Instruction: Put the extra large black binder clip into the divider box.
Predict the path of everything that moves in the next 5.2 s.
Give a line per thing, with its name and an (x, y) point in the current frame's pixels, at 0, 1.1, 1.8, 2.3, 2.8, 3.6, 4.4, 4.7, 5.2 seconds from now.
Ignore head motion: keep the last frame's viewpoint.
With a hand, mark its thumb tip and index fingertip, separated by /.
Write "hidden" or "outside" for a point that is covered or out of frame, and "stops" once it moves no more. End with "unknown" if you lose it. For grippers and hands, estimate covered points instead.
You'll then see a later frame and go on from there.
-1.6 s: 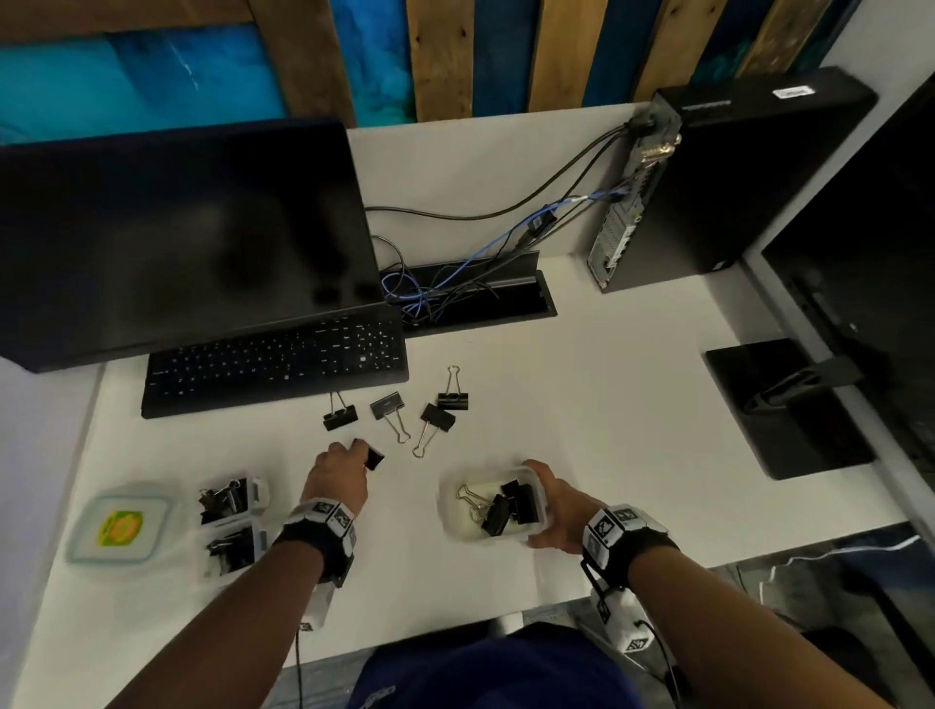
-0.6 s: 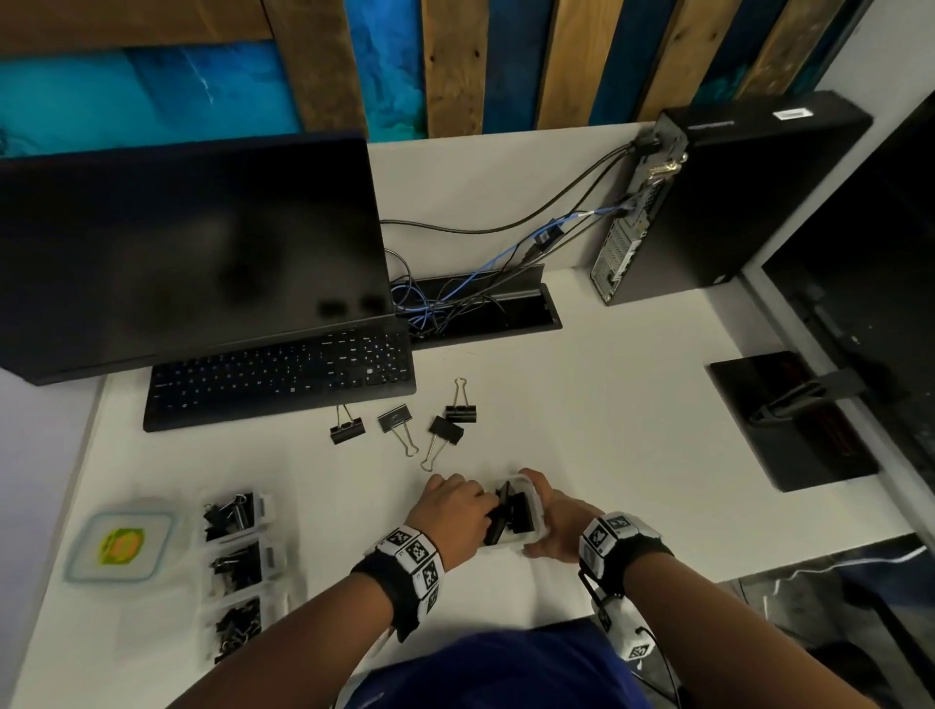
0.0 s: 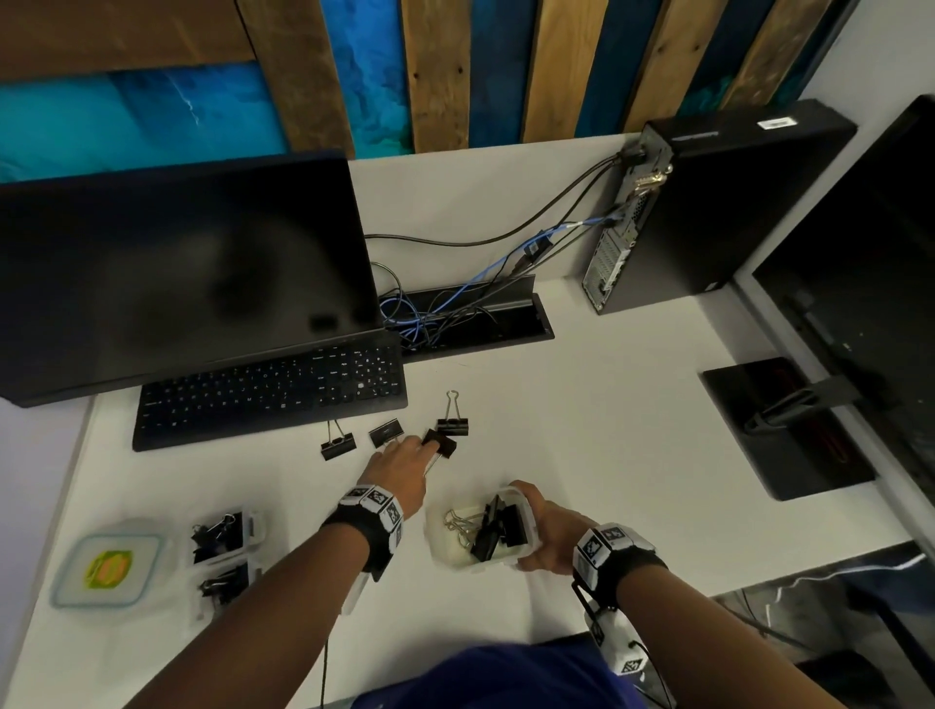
large black binder clip: (386, 433) (386, 433) (386, 433) (386, 433) (386, 433) (386, 433) (386, 433) (394, 453) (407, 488)
large clear plastic container: (484, 531) (494, 528) (500, 532) (498, 532) (504, 532) (494, 535) (490, 531) (483, 524) (483, 524)
left hand: (421, 476)/(436, 437) (474, 536)/(498, 497) (495, 531)/(500, 494) (484, 536)/(497, 520) (484, 554)/(491, 525) (472, 542)/(495, 508) (459, 547)/(482, 513) (406, 457)/(412, 427) (403, 500)/(414, 460)

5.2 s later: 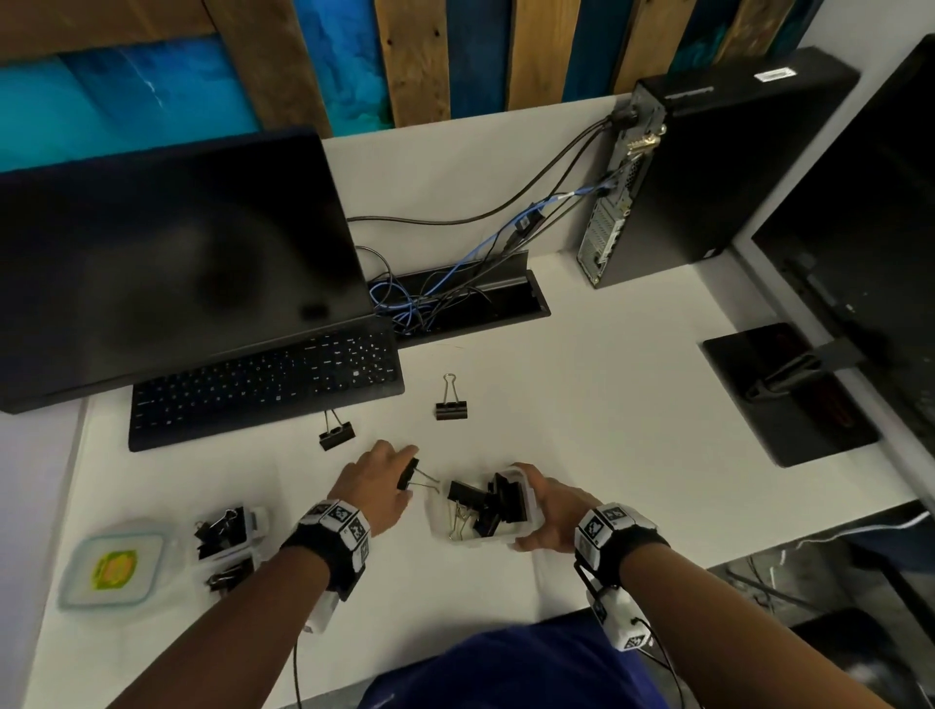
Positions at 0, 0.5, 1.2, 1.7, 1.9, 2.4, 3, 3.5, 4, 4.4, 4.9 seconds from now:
large black binder clip: (409, 474) (400, 497) (416, 522) hidden hidden hidden hidden hidden hidden hidden hidden
large black binder clip: (336, 434) (336, 434) (336, 434) (336, 434) (336, 434) (336, 434) (336, 434) (372, 476) (390, 477) hidden hidden
large clear plastic container: (486, 506) (484, 505) (485, 505) (500, 507) (499, 505) (510, 504) (489, 504) (485, 507) (484, 505) (497, 505) (498, 506)
left hand: (405, 486)/(414, 446) (404, 510)/(395, 469) (403, 532)/(414, 501) (492, 519)/(488, 484) (485, 514)/(495, 484) (507, 506)/(500, 497) (468, 488)/(480, 460) (356, 491)/(369, 446) (394, 499)/(384, 469) (478, 517)/(479, 487) (486, 501)/(476, 511)

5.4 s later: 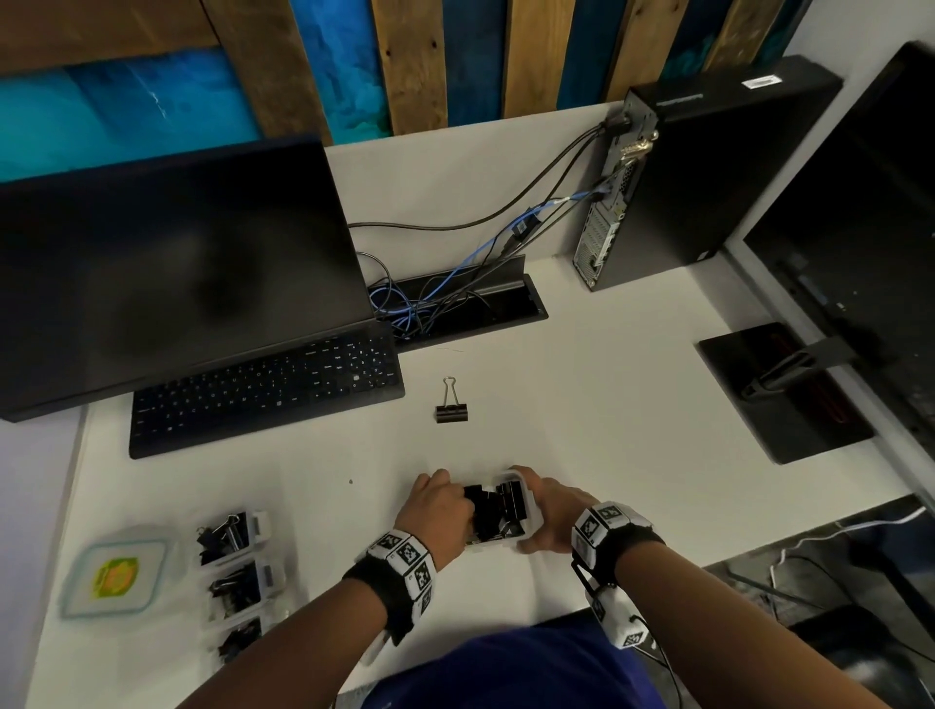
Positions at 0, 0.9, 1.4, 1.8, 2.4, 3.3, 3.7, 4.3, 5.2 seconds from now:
large black binder clip: (451, 411) (451, 411) (451, 411) (451, 411) (454, 446) (418, 505) (481, 474) hidden hidden
left hand: (460, 536)/(455, 536) (485, 507)/(491, 488) (480, 515)/(486, 508) (495, 506)/(497, 486) (416, 459)/(447, 414) (385, 493)/(401, 480) (465, 486)/(465, 489) (481, 529)/(494, 512) (476, 481)/(495, 472)

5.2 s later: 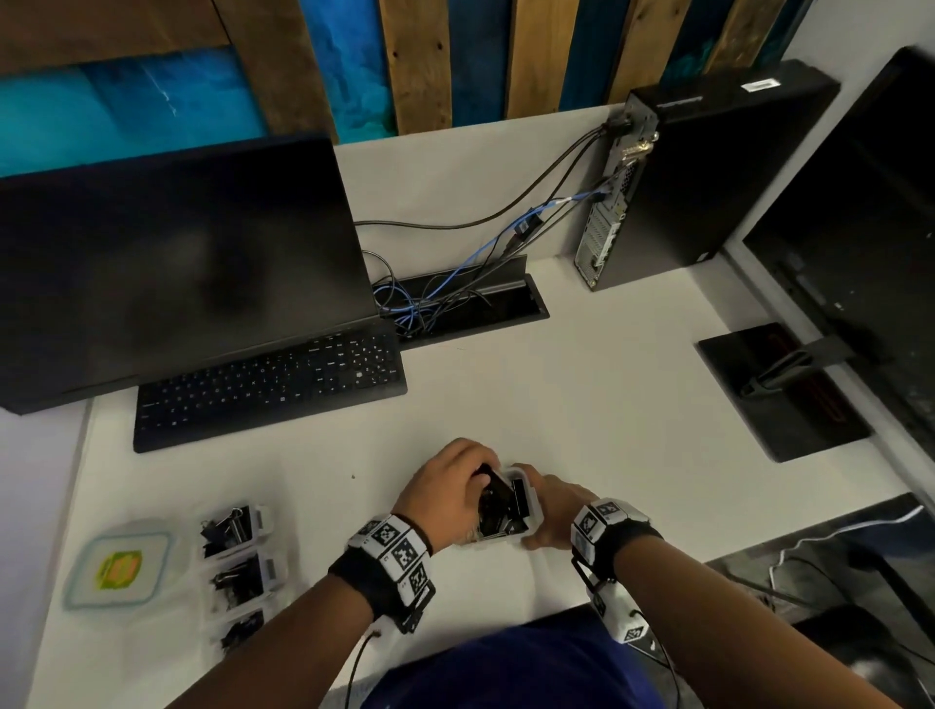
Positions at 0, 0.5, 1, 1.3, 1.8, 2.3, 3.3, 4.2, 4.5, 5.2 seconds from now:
large clear plastic container: (498, 506) (498, 509) (506, 506) (502, 508) (492, 510) (496, 511) (496, 510) (504, 506) (488, 510) (472, 518)
left hand: (477, 475)/(496, 466) (477, 505)/(495, 495) (502, 517)/(505, 479) (488, 512)/(493, 492) (458, 475)/(477, 445) (476, 492)/(485, 478) (482, 515)/(484, 493) (507, 510)/(490, 483) (472, 505)/(460, 471) (437, 514)/(428, 489)
right hand: (516, 549)/(502, 472) (516, 547)/(502, 468) (519, 548)/(504, 471) (516, 550)/(504, 470) (517, 551)/(500, 472) (517, 551)/(503, 470) (516, 552)/(503, 470) (516, 550)/(505, 468) (518, 555)/(504, 474) (499, 558)/(484, 475)

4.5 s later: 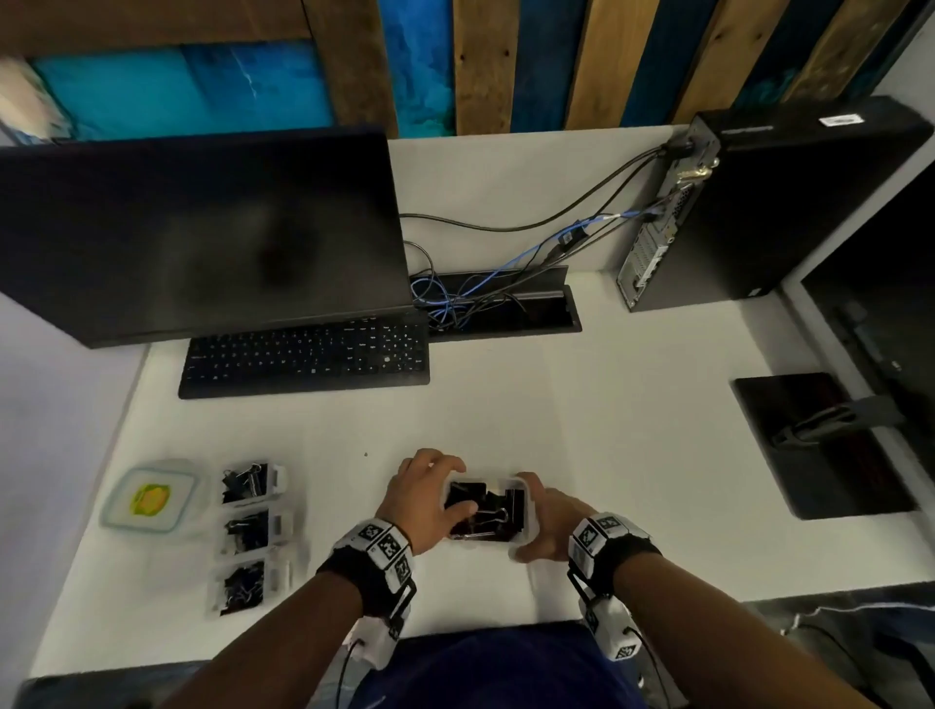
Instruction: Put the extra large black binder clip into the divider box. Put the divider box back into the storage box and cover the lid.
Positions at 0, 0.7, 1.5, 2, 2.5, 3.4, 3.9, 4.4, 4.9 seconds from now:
large clear plastic container: (486, 510) (471, 516) (391, 505) (389, 504) (392, 503) (388, 509) (384, 497) (401, 499) (396, 500)
teal-rimmed lid with yellow sticker: (149, 498) (149, 498) (151, 503) (161, 502) (163, 470) (385, 497) (384, 488) (401, 491) (397, 492)
left hand: (471, 502)/(465, 468) (436, 504)/(432, 479) (138, 518)/(148, 477) (190, 516)/(124, 481) (170, 470)/(117, 462) (364, 492)/(340, 490) (361, 487)/(346, 483) (362, 487)/(363, 462) (363, 489)/(364, 450)
right hand: (508, 559)/(508, 478) (488, 558)/(488, 476) (423, 543)/(424, 463) (417, 547)/(430, 466) (424, 544)/(430, 462) (420, 499)/(426, 460) (419, 477)/(420, 448) (441, 480)/(428, 442) (424, 500)/(399, 446)

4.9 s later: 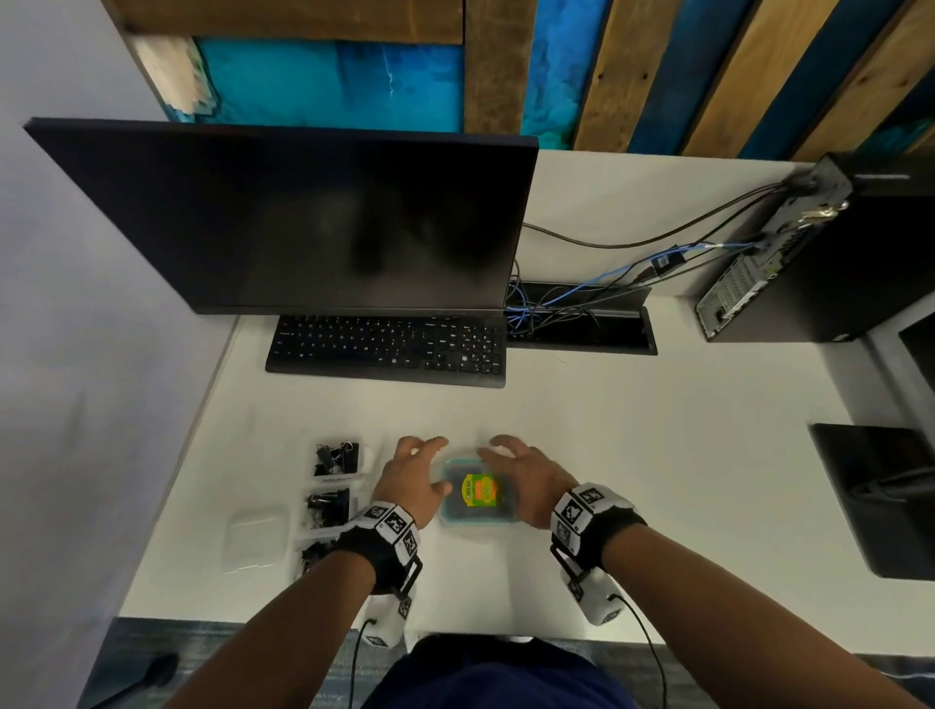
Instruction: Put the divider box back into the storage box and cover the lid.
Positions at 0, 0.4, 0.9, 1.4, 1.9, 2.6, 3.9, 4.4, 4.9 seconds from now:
large clear plastic container: (478, 497) (479, 500) (480, 499) (484, 500) (475, 472) (282, 391) (246, 425) stops
teal-rimmed lid with yellow sticker: (479, 490) (481, 493) (480, 491) (484, 493) (474, 465) (275, 383) (243, 414) stops
small clear box of small clips: (317, 556) (317, 556) (317, 556) (317, 556) (317, 556) (317, 556) (345, 566) (442, 521) (443, 512)
left hand: (444, 482)/(446, 444) (474, 542)/(460, 451) (480, 542)/(467, 451) (447, 493)/(434, 502) (443, 469)/(433, 437) (257, 409)/(245, 363) (316, 574)/(308, 593) (390, 526)/(398, 521) (317, 519)/(311, 493)
right hand: (504, 501)/(480, 445) (494, 540)/(484, 451) (488, 543)/(488, 446) (505, 502)/(524, 501) (519, 483)/(512, 475) (324, 413)/(302, 376) (383, 549)/(399, 554) (461, 526)/(464, 505) (454, 541)/(459, 484)

